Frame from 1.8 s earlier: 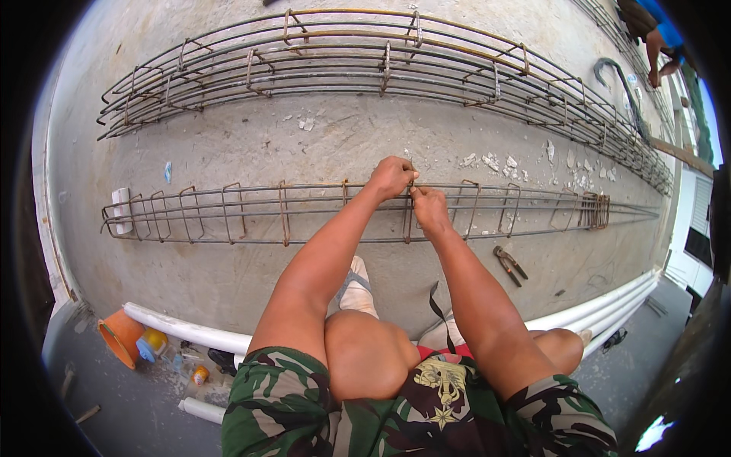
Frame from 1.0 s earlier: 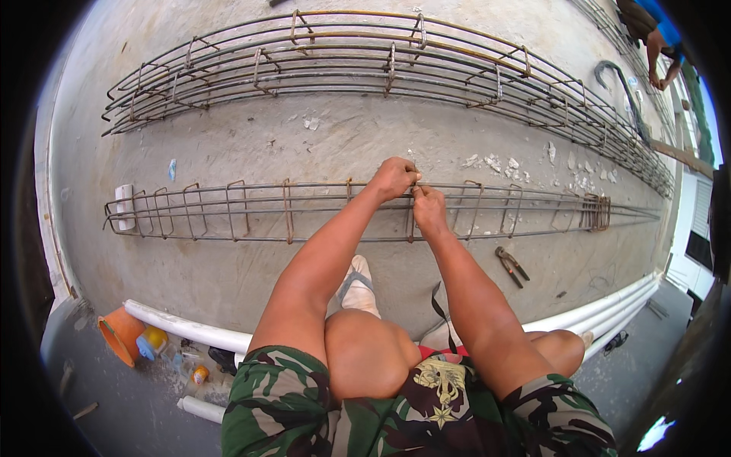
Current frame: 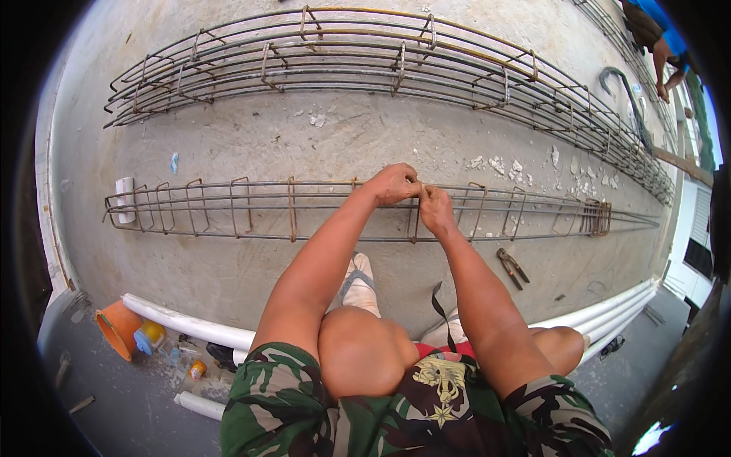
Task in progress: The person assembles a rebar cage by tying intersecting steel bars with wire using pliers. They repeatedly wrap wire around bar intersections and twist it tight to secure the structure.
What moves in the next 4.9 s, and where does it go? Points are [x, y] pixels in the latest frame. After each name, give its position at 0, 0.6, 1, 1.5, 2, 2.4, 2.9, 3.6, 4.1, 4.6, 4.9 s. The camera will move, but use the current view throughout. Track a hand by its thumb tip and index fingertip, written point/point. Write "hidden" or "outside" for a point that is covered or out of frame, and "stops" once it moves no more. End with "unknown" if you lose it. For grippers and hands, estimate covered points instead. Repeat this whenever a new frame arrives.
right hand: [421, 188]/[420, 194] [421, 189]/[420, 194] [421, 189]/[422, 194] [421, 191]/[424, 198] [421, 189]/[423, 197] [421, 195]/[424, 201] [419, 194]/[422, 200] [439, 192]/[442, 194] [433, 174]/[438, 172] [504, 265]/[514, 260] [507, 277]/[518, 268]

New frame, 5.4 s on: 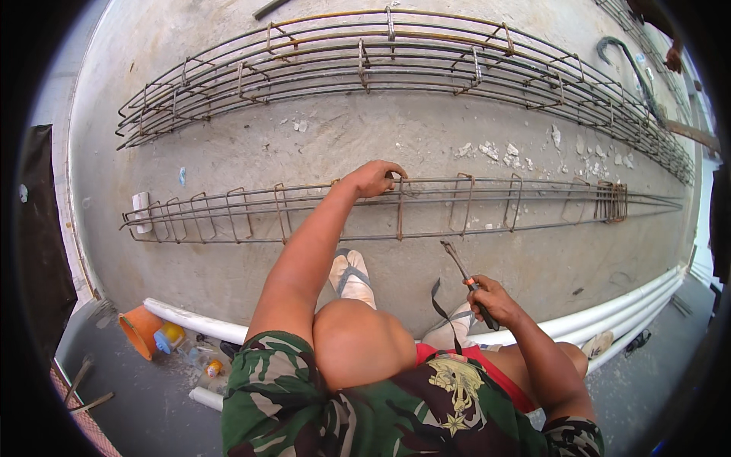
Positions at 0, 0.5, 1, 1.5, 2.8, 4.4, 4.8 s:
metal pliers with dark handles: [468, 280] [404, 232] [452, 190] [409, 161] [396, 146] [407, 159] [421, 166]
left hand: [394, 188]/[405, 178] [400, 187]/[407, 176] [402, 185]/[411, 174] [404, 185]/[409, 180] [432, 172]/[426, 153] [452, 158]/[439, 140] [442, 171]/[448, 157]
right hand: [471, 292]/[467, 283] [406, 246]/[407, 240] [486, 207]/[472, 185] [451, 166]/[450, 161] [433, 127]/[430, 114] [442, 149]/[443, 141] [437, 150]/[440, 139]

